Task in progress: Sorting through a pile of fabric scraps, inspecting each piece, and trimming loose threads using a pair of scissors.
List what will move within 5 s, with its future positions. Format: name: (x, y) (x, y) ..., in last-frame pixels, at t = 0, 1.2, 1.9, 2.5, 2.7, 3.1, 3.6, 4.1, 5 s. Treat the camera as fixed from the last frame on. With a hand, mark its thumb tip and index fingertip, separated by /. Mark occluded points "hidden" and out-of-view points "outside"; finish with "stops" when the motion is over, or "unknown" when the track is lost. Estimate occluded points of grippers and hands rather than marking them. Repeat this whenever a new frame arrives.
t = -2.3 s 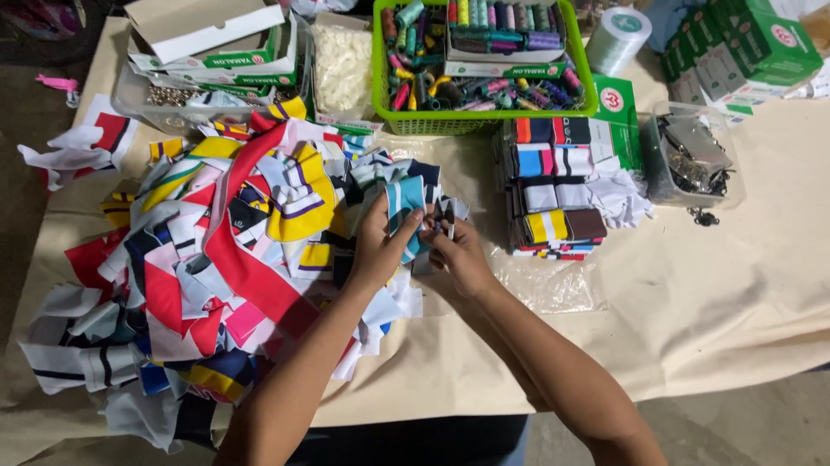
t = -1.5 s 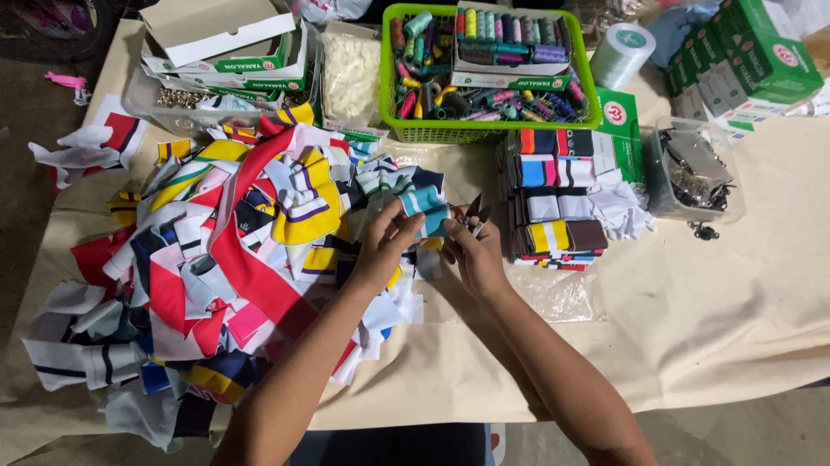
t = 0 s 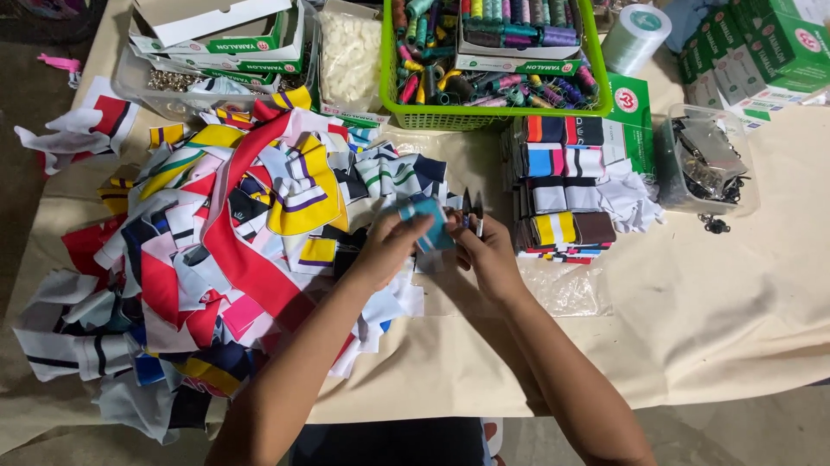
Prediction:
teal fabric strip with white stripes: (429, 223) (403, 200) (417, 211) (419, 213) (420, 214) (421, 216) (425, 217) (429, 220) (432, 221)
small thread-snip scissors: (472, 215) (438, 225) (448, 227) (449, 230) (450, 230) (451, 231) (455, 232) (458, 230) (461, 230)
left hand: (433, 209)/(441, 217) (417, 215)/(409, 197) (432, 227)/(425, 205) (436, 229)/(432, 206) (437, 230)/(433, 208) (435, 232)/(432, 212) (434, 234)/(434, 215) (440, 236)/(439, 217) (444, 240)/(443, 222)
right hand: (449, 225)/(446, 231) (446, 225)/(438, 246) (449, 221)/(448, 247) (451, 224)/(450, 248) stops

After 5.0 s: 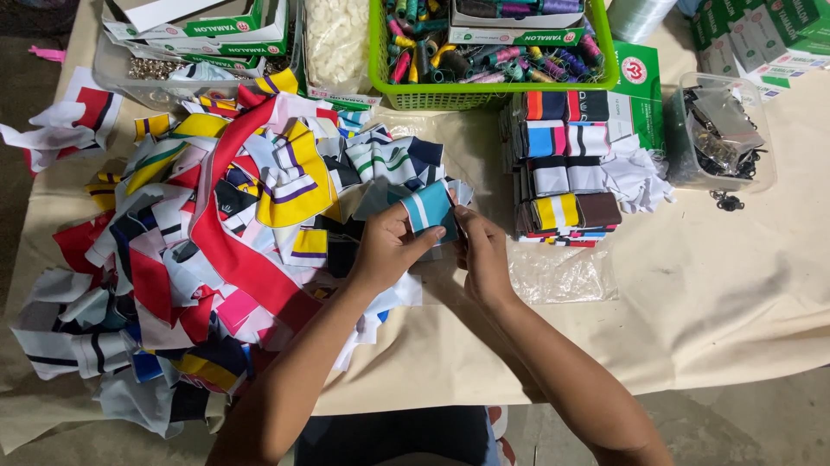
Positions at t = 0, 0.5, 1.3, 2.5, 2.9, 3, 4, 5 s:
teal fabric strip with white stripes: (429, 210) (432, 209) (434, 212) (437, 218) (421, 192) (415, 193) (438, 193) (440, 208)
small thread-snip scissors: (459, 217) (461, 217) (463, 217) (484, 205) (487, 213) (488, 211) (491, 196) (489, 191)
left hand: (441, 229)/(440, 210) (441, 230)/(439, 224) (441, 237)/(433, 240) (447, 254)/(445, 220) (411, 204)/(401, 149) (405, 178)/(385, 123) (443, 178)/(433, 195) (425, 177)/(465, 183)
right hand: (459, 212)/(454, 237) (462, 209)/(461, 238) (464, 209)/(464, 241) (466, 192)/(465, 184) (446, 216)/(449, 221) (446, 213)/(447, 218) (455, 196)/(458, 212) (454, 194)/(450, 191)

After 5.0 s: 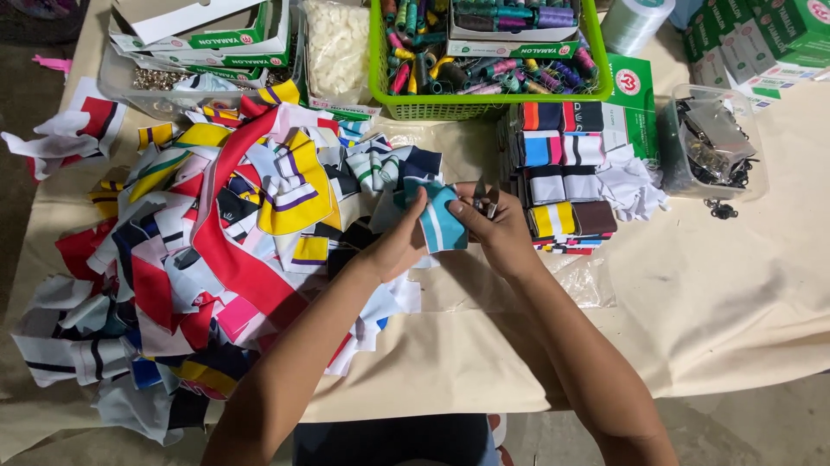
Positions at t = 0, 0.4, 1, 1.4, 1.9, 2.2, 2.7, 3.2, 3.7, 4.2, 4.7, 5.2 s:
teal fabric strip with white stripes: (437, 215) (421, 197) (404, 178) (417, 184) (421, 184) (421, 185) (423, 186) (426, 187) (427, 188) (428, 190) stops
small thread-snip scissors: (485, 199) (472, 201) (445, 203) (451, 196) (453, 196) (454, 196) (455, 196) stops
left hand: (423, 185)/(462, 191) (411, 184)/(418, 187) (419, 194)/(412, 173) (438, 202)/(429, 177) (443, 207)/(433, 179) (440, 208)/(433, 180) (441, 211)/(434, 185) (442, 212)/(438, 188) (445, 215)/(438, 189) (443, 221)/(438, 190) (446, 220)/(439, 195) (451, 224)/(442, 196)
right hand: (451, 201)/(448, 198) (446, 200)/(445, 203) (453, 192)/(442, 233) (460, 192)/(440, 227) (461, 194)/(442, 227) (464, 193)/(444, 222) (464, 195)/(444, 226) (465, 194)/(450, 229) (462, 192)/(444, 227) (468, 196)/(448, 231) stops

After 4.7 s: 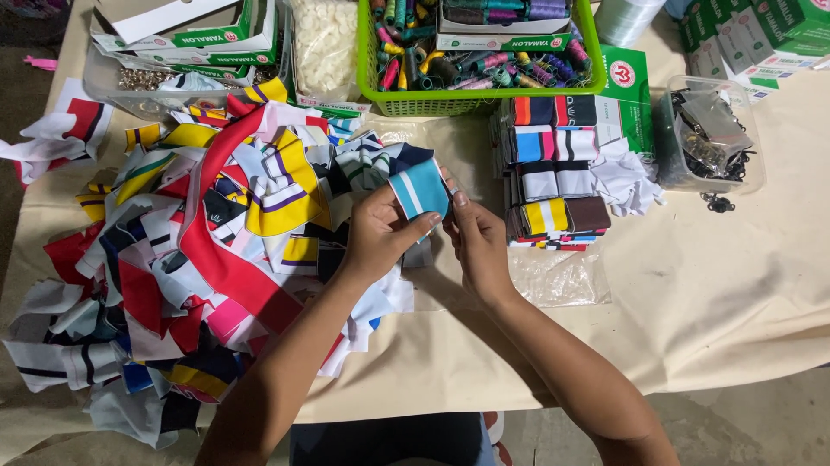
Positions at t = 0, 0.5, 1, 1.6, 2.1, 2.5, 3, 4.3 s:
teal fabric strip with white stripes: (420, 190) (423, 193) (408, 183) (406, 198) (421, 219) stops
small thread-snip scissors: (451, 195) (453, 194) (498, 184) (464, 218) (465, 211) (456, 209) (457, 198) (472, 209)
left hand: (438, 218)/(430, 192) (443, 222)/(434, 194) (431, 212)/(425, 181) (401, 173)/(378, 143) (429, 207)/(440, 210) (405, 182)/(401, 181) (421, 189)/(398, 231) (417, 187)/(418, 194)
right hand: (459, 193)/(444, 225) (461, 194)/(447, 228) (485, 184)/(488, 176) (427, 223)/(444, 241) (430, 214)/(439, 231) (432, 213)/(440, 231) (433, 207)/(443, 227) (437, 217)/(453, 230)

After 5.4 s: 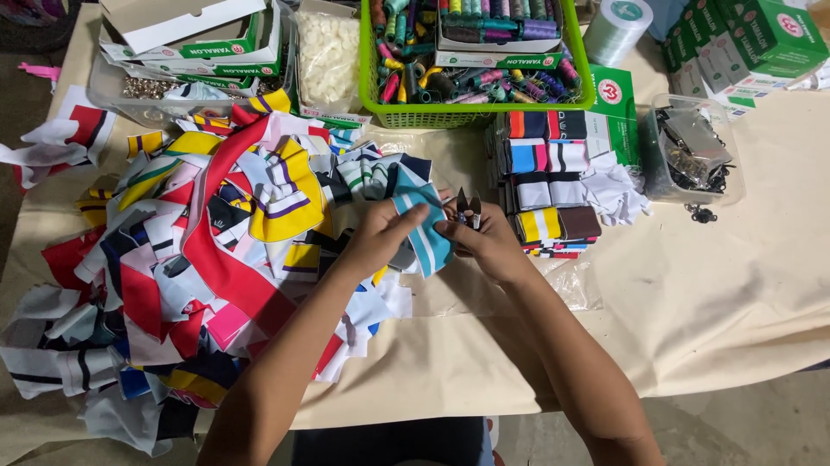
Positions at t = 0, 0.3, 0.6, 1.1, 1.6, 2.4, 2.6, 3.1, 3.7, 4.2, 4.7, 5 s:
teal fabric strip with white stripes: (420, 217) (393, 202) (389, 191) (393, 193) (397, 197) (402, 201) stops
small thread-snip scissors: (467, 211) (459, 191) (445, 199) (432, 203) (432, 205) (437, 207) stops
left hand: (430, 208)/(425, 234) (389, 180)/(392, 182) (406, 189)/(396, 165) (419, 203)/(412, 170) (425, 210)/(420, 174) (429, 216)/(427, 175) (430, 217)/(426, 177) (431, 219)/(427, 179) (435, 221)/(431, 181) (434, 215)/(427, 172) (431, 219)/(428, 174) (431, 221)/(428, 175)
right hand: (434, 225)/(447, 234) (442, 198)/(441, 198) (464, 191)/(439, 215) (443, 196)/(441, 240) (443, 197)/(441, 241) (447, 203)/(437, 241) (445, 202)/(437, 242) (446, 205)/(434, 241) (447, 203)/(428, 235) (448, 201)/(428, 237) (441, 202)/(428, 238) (441, 200)/(428, 237)

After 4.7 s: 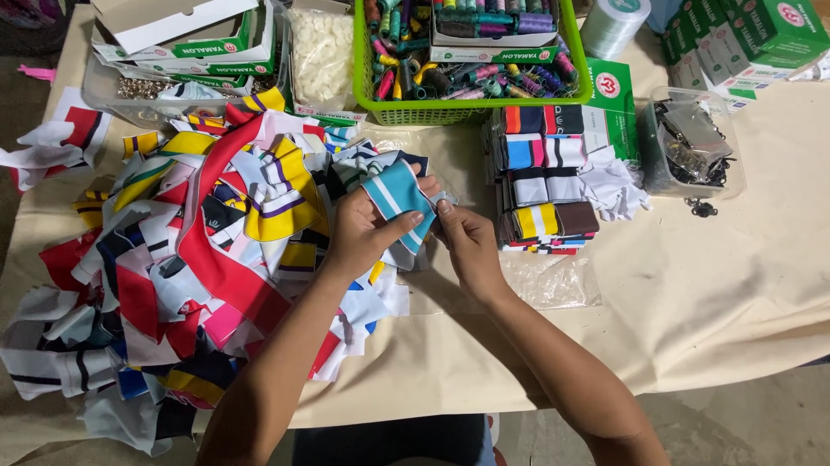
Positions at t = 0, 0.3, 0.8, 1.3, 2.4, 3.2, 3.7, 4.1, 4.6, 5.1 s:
teal fabric strip with white stripes: (399, 201) (400, 200) (385, 195) (412, 218) (388, 188) (393, 189) (390, 188) (384, 189) (387, 190) (394, 196)
small thread-snip scissors: (434, 206) (435, 207) (488, 191) (460, 229) (449, 201) (432, 205) (429, 206) (428, 209) (431, 216) (435, 220)
left hand: (428, 217)/(425, 172) (428, 219)/(425, 173) (415, 216)/(410, 162) (429, 234)/(431, 203) (394, 179)/(392, 172) (407, 199)/(399, 175) (414, 199)/(402, 170) (413, 198)/(406, 178) (417, 203)/(409, 182) (431, 211)/(424, 185)
right hand: (439, 200)/(426, 236) (439, 197)/(426, 235) (471, 190)/(462, 191) (431, 217)/(427, 213) (459, 191)/(438, 200) (438, 210)/(434, 221) (436, 209)/(439, 232) (438, 212)/(441, 231) (436, 214)/(432, 232) (435, 211)/(427, 232)

